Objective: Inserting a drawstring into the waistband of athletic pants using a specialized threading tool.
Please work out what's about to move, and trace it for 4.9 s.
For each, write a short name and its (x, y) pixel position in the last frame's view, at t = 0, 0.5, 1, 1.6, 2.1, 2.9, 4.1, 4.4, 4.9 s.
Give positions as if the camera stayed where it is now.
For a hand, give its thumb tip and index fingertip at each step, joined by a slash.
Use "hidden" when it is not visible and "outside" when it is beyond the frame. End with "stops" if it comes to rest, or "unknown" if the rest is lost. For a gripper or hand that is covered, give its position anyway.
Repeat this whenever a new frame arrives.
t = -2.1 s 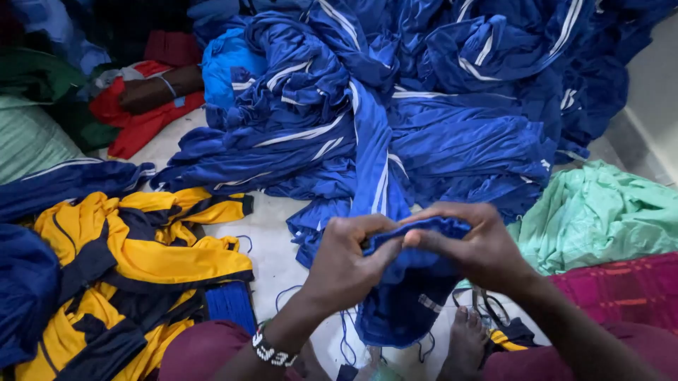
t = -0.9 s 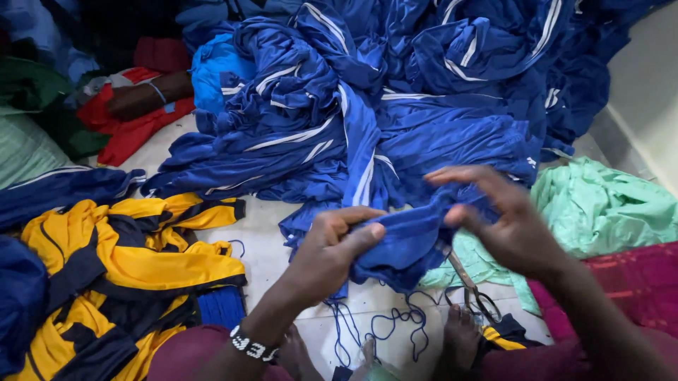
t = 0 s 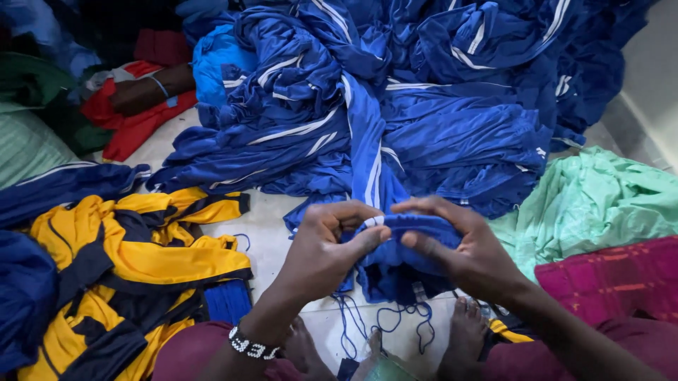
blue athletic pants with white stripes: (379, 201) (389, 213) (380, 197) (375, 207) (385, 206) (374, 206) (383, 204) (370, 201) (386, 202)
blue drawstring: (387, 317) (385, 321) (386, 320) (379, 322) (387, 318) (382, 327) (381, 328) (381, 328) (355, 325)
left hand: (386, 236)/(390, 234) (376, 230)/(376, 221) (385, 241)/(386, 232) (394, 247)/(397, 250) (374, 244)/(397, 224) (391, 231)/(404, 251) (386, 241)/(391, 234) (388, 242)/(385, 235) (379, 247)/(389, 224)
right hand: (404, 242)/(392, 217) (417, 220)/(416, 219) (382, 247)/(378, 220) (412, 222)/(418, 227) (438, 202)/(439, 199) (482, 155)/(426, 224) (424, 223)/(427, 221) (382, 249)/(378, 213) (455, 200)/(463, 205)

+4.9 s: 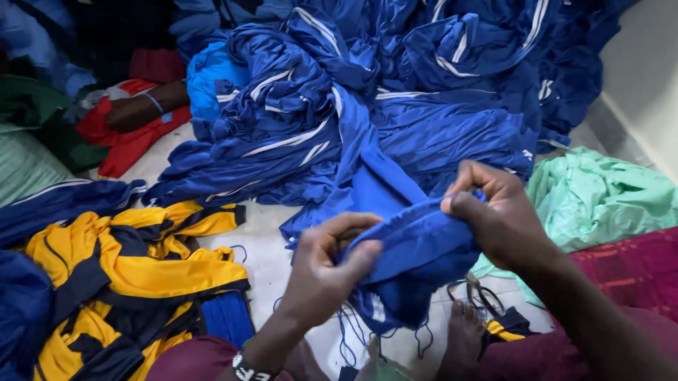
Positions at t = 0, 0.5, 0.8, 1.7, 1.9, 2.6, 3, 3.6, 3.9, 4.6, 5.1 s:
blue athletic pants with white stripes: (381, 206) (387, 216) (371, 214) (362, 215) (377, 226) (395, 229) (397, 227) (393, 228) (384, 227) (382, 215) (381, 216)
blue drawstring: (355, 328) (356, 332) (371, 338) (380, 330) (350, 343) (362, 345) (368, 349) (363, 350) (367, 349) (355, 343) (359, 337)
left hand: (376, 250)/(385, 228) (392, 255)/(397, 245) (392, 258)/(406, 262) (397, 259)/(405, 255) (355, 273)/(379, 252) (411, 271)/(412, 274) (406, 267)/(408, 272) (416, 282)/(417, 279) (411, 280)/(415, 278) (388, 264)/(392, 246) (399, 265)/(405, 268)
right hand: (449, 203)/(456, 208) (439, 219)/(436, 217) (407, 230)/(410, 236) (405, 270)/(403, 222) (421, 252)/(430, 241) (446, 246)/(444, 236) (433, 247)/(431, 244) (445, 244)/(440, 242) (409, 283)/(401, 260) (400, 262)/(402, 246) (424, 237)/(432, 237)

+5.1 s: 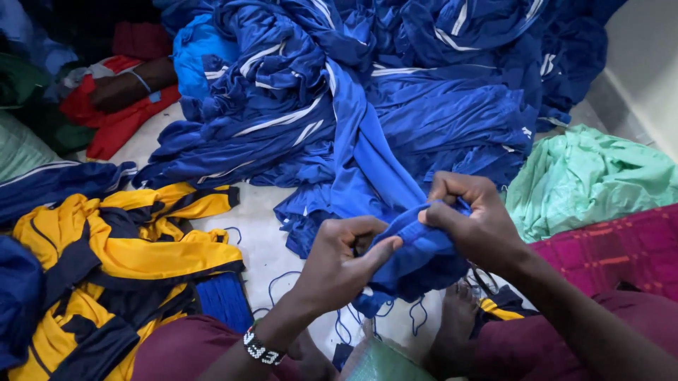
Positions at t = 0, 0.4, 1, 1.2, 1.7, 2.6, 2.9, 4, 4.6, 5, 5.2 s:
blue athletic pants with white stripes: (379, 196) (382, 194) (371, 192) (371, 195) (378, 198) (354, 209) (368, 204) (369, 196) (375, 196) stops
blue drawstring: (355, 315) (374, 313) (378, 312) (373, 317) (371, 314) (411, 330) (352, 319) (385, 313) (354, 313) (354, 320) (360, 317)
left hand: (397, 244)/(402, 247) (395, 250)/(401, 242) (400, 242)/(398, 233) (406, 233)/(391, 264) (383, 220)/(371, 261) (387, 267)/(398, 278) (355, 247)/(358, 238) (388, 239)/(397, 229) (393, 240)/(398, 228) (385, 241)/(388, 236) (404, 242)/(399, 253)
right hand: (422, 218)/(430, 218) (404, 237)/(401, 225) (389, 220)/(400, 230) (453, 190)/(395, 220) (491, 167)/(489, 178) (424, 321)/(395, 217) (396, 230)/(402, 230) (391, 231)/(400, 221) (437, 199)/(448, 206) (427, 203)/(428, 215) (412, 210)/(417, 221)

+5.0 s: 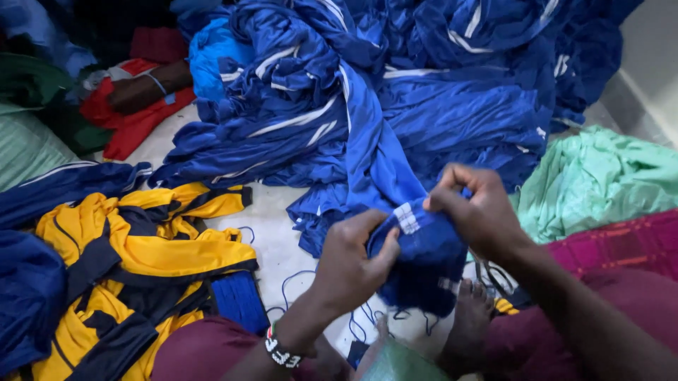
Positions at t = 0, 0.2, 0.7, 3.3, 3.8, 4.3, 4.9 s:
blue athletic pants with white stripes: (383, 190) (383, 193) (377, 196) (413, 218) (403, 196) (387, 188) (370, 178)
blue drawstring: (366, 315) (372, 313) (364, 328) (342, 281) (398, 298) (392, 293) (396, 290)
left hand: (394, 237)/(396, 232) (412, 237)/(408, 248) (408, 227)/(396, 263) (443, 271)/(412, 299) (438, 237)/(409, 265) (410, 223)/(400, 247) (384, 216)/(384, 210)
right hand: (433, 198)/(435, 210) (419, 205)/(424, 216) (447, 177)/(392, 213) unknown

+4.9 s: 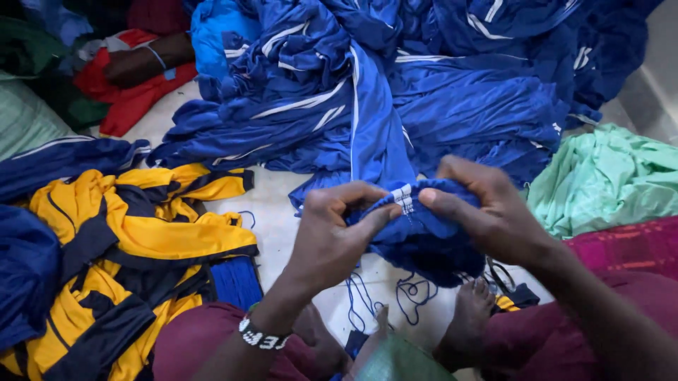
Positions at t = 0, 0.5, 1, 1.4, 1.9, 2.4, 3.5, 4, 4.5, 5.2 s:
blue athletic pants with white stripes: (383, 169) (384, 174) (379, 169) (383, 172) (377, 173) (389, 182) (395, 205) (412, 194) (402, 175) (391, 173)
blue drawstring: (403, 291) (400, 287) (390, 293) (363, 300) (398, 298) (394, 305) (326, 266) (438, 302) (394, 280) (368, 289)
left hand: (396, 212)/(396, 205) (348, 210)/(370, 192) (406, 221)/(406, 219) (384, 225)/(408, 215) (415, 215)/(414, 227) (371, 209)/(384, 227) (426, 268)/(412, 303) (429, 251)/(416, 283) (429, 226)/(431, 214) (395, 232)/(407, 207)
right hand: (425, 193)/(440, 205) (459, 169)/(462, 173) (402, 223)/(391, 196) (452, 186)/(457, 196) (429, 193)/(418, 221) (557, 135)/(551, 155) (479, 232)/(470, 211) (499, 280)/(493, 204) (442, 216)/(451, 199) (466, 195)/(459, 195)

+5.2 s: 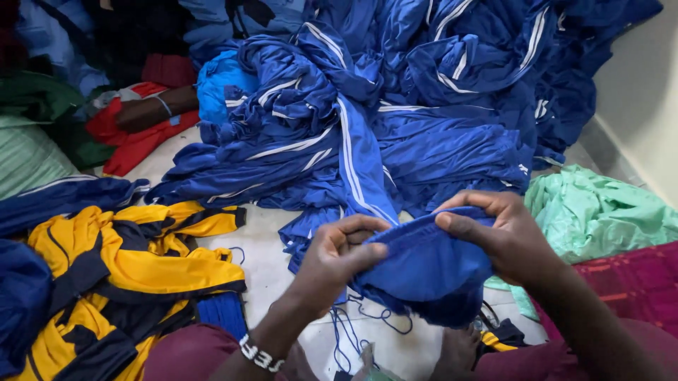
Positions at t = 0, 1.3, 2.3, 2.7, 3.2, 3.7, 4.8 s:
blue athletic pants with white stripes: (376, 206) (373, 219) (380, 241) (384, 214) (365, 213) (368, 220) (361, 223)
blue drawstring: (360, 312) (348, 333) (351, 338) (355, 325) (368, 313) (389, 322) (498, 239)
thin metal threading tool: hidden hidden (378, 208) (432, 189) (417, 220) (492, 208) (627, 186)
left hand: (382, 257)/(391, 236) (401, 252)/(407, 258) (377, 203)/(378, 218) (391, 233)/(387, 179) (371, 242)/(380, 256) (411, 262)/(403, 259) (379, 287)/(371, 306)
right hand: (442, 224)/(437, 225) (426, 241)/(424, 238) (393, 189)/(373, 194) (437, 174)/(414, 180) (406, 211)/(392, 221) (443, 191)/(439, 191) (677, 167)/(669, 172)

